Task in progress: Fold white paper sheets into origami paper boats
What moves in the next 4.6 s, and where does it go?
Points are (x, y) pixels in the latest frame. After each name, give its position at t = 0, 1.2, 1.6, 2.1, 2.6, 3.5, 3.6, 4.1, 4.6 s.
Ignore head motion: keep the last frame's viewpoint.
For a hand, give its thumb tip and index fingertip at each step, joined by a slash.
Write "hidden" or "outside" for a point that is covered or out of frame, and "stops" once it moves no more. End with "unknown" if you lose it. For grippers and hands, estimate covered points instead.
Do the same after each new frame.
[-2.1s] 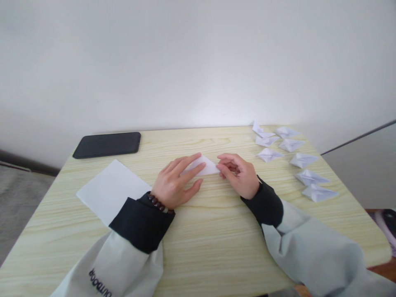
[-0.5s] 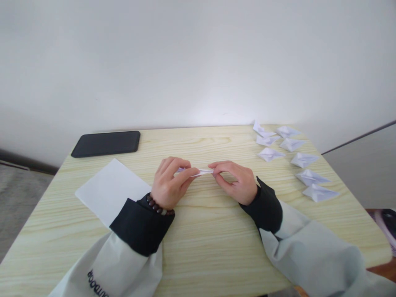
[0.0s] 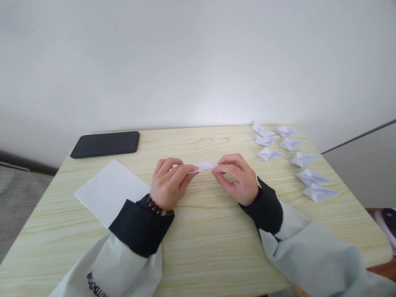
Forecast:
left hand: (195, 172)/(196, 169) (200, 177)/(206, 175) (198, 175)/(201, 167) (194, 170)/(194, 164) (193, 169)/(193, 168) (197, 173)/(201, 170) (197, 172)/(200, 163) (196, 173)/(198, 173) (192, 169)/(191, 166)
right hand: (219, 172)/(214, 173) (213, 175)/(209, 174) (215, 171)/(214, 171) (217, 169)/(214, 168) (215, 173)/(213, 171) (215, 173)/(211, 171) (215, 174)/(211, 172) (215, 173)/(211, 173) (216, 169)/(213, 164)

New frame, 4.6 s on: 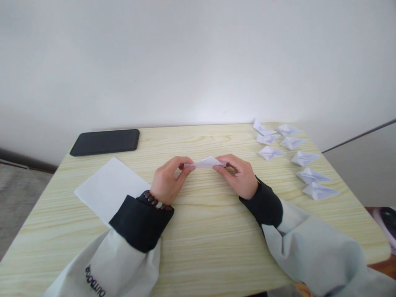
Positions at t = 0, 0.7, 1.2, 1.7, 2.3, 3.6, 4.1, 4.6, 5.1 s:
folded white paper: (207, 163) (206, 159) (203, 162) (200, 168) (196, 176) (188, 194) (190, 191) (192, 190) (195, 187)
left hand: (193, 167)/(192, 164) (191, 166)/(191, 164) (195, 168)/(193, 167) (198, 174)/(194, 174) (204, 180)/(202, 181) (204, 180)/(202, 185) (206, 182)/(204, 184) (205, 183)/(203, 185) (206, 181)/(204, 179)
right hand: (217, 168)/(213, 162) (218, 165)/(223, 160) (221, 164)/(217, 165) (219, 167)/(218, 166) (215, 170)/(216, 167) (213, 187)/(205, 188) (210, 185)/(213, 191) (213, 186)/(214, 193) (217, 181)/(219, 189)

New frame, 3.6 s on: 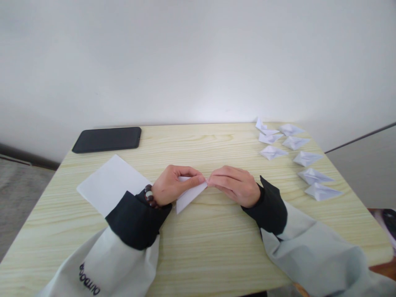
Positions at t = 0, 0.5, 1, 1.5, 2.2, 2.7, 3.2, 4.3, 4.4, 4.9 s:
folded white paper: (189, 192) (191, 189) (193, 189) (196, 185) (206, 163) (207, 161) (214, 161) (212, 165) stops
left hand: (205, 179)/(203, 184) (207, 181)/(205, 182) (206, 181)/(204, 184) (208, 179)/(205, 178) (201, 168)/(195, 161) (199, 166)/(193, 160) (197, 162)/(191, 160) (202, 171)/(199, 170) stops
right hand: (214, 186)/(206, 187) (211, 183)/(214, 189) (214, 185)/(215, 192) (219, 180)/(220, 188) (222, 166)/(218, 169) (217, 169)/(215, 169) (219, 166)/(216, 174) (221, 169)/(214, 168) stops

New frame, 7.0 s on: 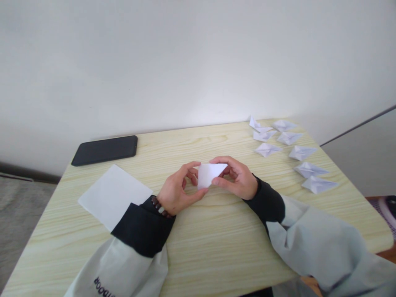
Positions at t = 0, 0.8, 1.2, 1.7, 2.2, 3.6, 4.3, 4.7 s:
folded white paper: (209, 173) (210, 172) (211, 172) (210, 170) (205, 174) (199, 184) stops
left hand: (206, 190)/(201, 164) (206, 189)/(202, 167) (204, 187)/(204, 167) (202, 183)/(199, 163) (203, 185)/(201, 159) (199, 169)/(200, 176) (201, 170)/(202, 176) (202, 171)/(202, 172)
right hand: (213, 183)/(210, 164) (213, 185)/(209, 163) (213, 184)/(209, 164) (214, 174)/(210, 162) (211, 178)/(204, 171) (217, 183)/(201, 178) (210, 179)/(218, 189) (211, 176)/(219, 187)

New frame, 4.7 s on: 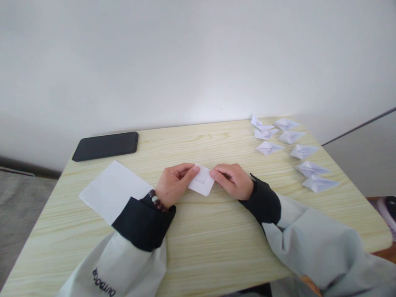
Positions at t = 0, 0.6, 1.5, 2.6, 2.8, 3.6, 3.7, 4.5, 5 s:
folded white paper: (202, 181) (200, 173) (199, 175) (206, 181) (207, 182) (210, 188) (210, 188) (207, 181) (206, 177)
left hand: (202, 168)/(203, 169) (209, 181)/(204, 184) (207, 182)/(205, 183) (212, 193)/(206, 189) (211, 191)/(207, 191) (206, 180)/(202, 197) (206, 180)/(200, 199) (211, 191)/(209, 193) (211, 186)/(206, 195)
right hand: (211, 173)/(219, 184) (212, 171)/(218, 183) (211, 173)/(216, 183) (212, 175)/(216, 180) (213, 173)/(219, 181) (210, 174)/(215, 183) (210, 175)/(214, 183) (211, 172)/(213, 178) (211, 172)/(224, 181)

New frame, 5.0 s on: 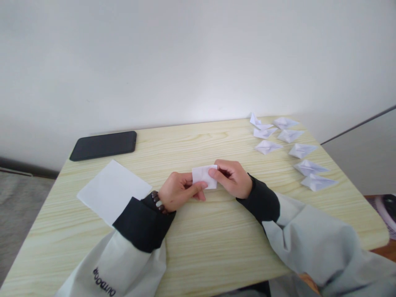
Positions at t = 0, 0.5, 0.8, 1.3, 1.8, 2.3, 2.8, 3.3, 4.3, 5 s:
folded white paper: (204, 177) (207, 175) (203, 168) (202, 168) (201, 169) (201, 177) (199, 187) (199, 175) (202, 170) (203, 171)
left hand: (210, 185)/(205, 194) (207, 185)/(208, 194) (206, 178)/(206, 187) (205, 178)/(204, 189) (203, 176)/(204, 187) (196, 170)/(199, 177) (201, 172)/(200, 176) (206, 181)/(202, 181) (194, 171)/(197, 168) (197, 176)/(201, 171)
right hand: (209, 171)/(223, 181) (212, 167)/(222, 179) (211, 171)/(212, 174) (210, 172)/(219, 179) (210, 173)/(218, 185) (209, 179)/(225, 188) (206, 186)/(224, 191) (209, 178)/(223, 186) (212, 177)/(207, 166) (212, 172)/(204, 171)

